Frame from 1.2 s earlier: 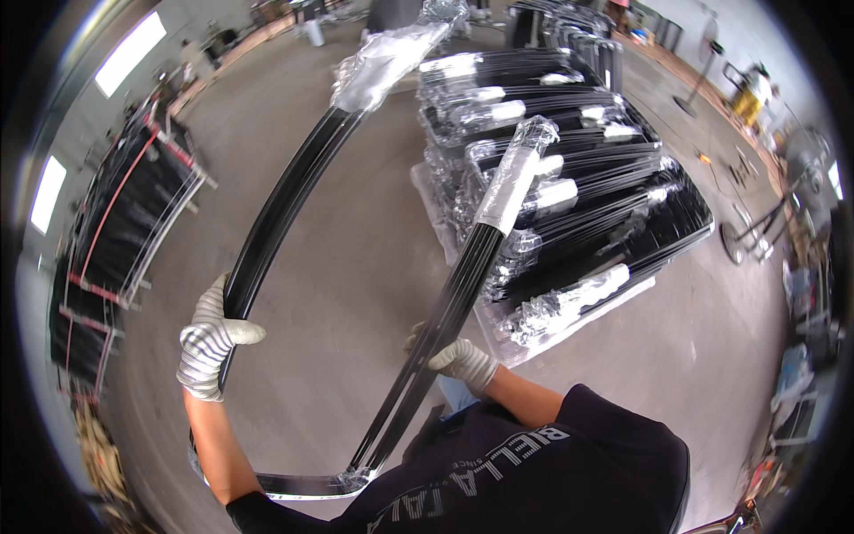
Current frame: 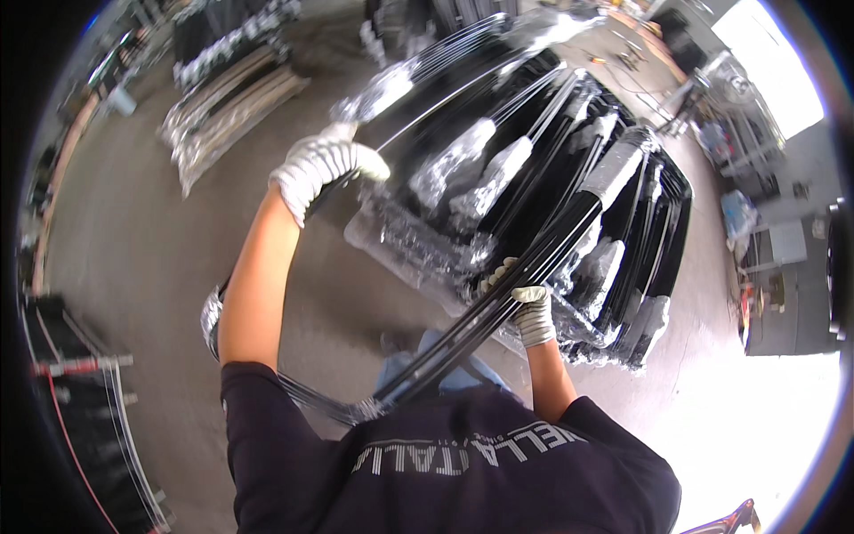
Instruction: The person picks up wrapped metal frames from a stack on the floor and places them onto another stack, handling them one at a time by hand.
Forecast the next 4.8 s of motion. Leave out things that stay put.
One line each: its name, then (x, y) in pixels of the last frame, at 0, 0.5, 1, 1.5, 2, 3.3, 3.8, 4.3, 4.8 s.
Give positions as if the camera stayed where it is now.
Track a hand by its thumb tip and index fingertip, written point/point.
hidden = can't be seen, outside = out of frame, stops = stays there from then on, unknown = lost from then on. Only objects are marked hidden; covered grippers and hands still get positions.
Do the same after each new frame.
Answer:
black U-shaped metal frame with plastic wrapping: (427, 254) (472, 149) (481, 145) (481, 150) (478, 163) (494, 95) (481, 149) (478, 165) (476, 160)
left hand: (382, 167)/(373, 131) (427, 101)/(425, 101) (449, 94)/(452, 90) (370, 176)/(368, 173) (373, 192)/(371, 195) (363, 28)/(382, 41) (379, 136)/(381, 149) (382, 194)/(379, 191) (383, 193)/(382, 201)
right hand: (516, 294)/(509, 260) (547, 165)/(542, 168) (551, 144)/(558, 150) (488, 238)/(493, 248) (482, 246)/(495, 247) (595, 114)/(583, 120) (522, 197)/(529, 197) (495, 232)/(514, 234) (485, 250)/(487, 257)

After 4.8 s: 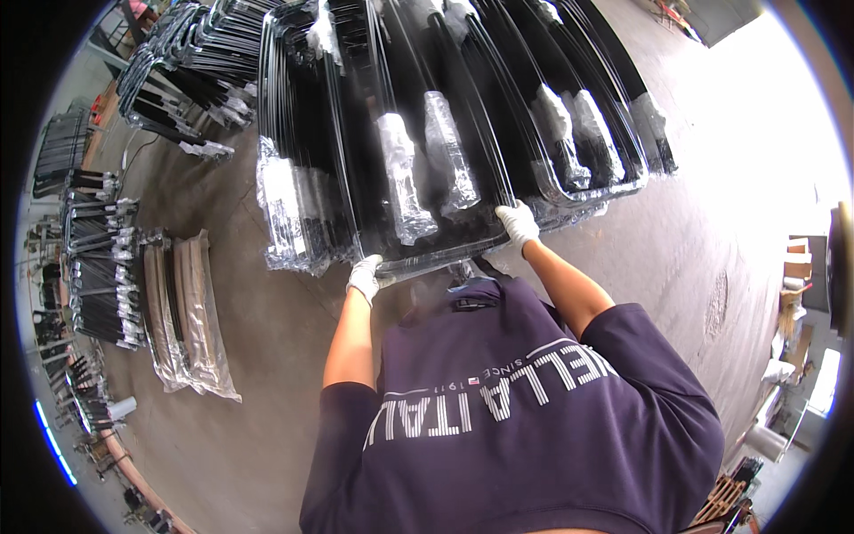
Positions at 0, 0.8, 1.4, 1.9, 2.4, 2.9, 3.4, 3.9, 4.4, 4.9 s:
black U-shaped metal frame with plastic wrapping: (414, 150) (396, 135) stops
left hand: (378, 252)/(383, 255) (368, 273)/(369, 268) (428, 330)/(424, 317) (555, 395)/(552, 380) (610, 358)/(605, 346) (637, 229)/(631, 199) (617, 198)/(598, 172) (639, 130)/(624, 121) (675, 49)/(663, 41) (654, 21)/(644, 20)
right hand: (501, 210)/(505, 210) (515, 252)/(504, 252) (561, 359)/(553, 338) (623, 407)/(618, 393) (698, 359)/(694, 345) (710, 285)/(702, 274) (723, 210)/(713, 205) (726, 140)/(715, 137) (713, 67)/(705, 67) (679, 16)/(666, 19)

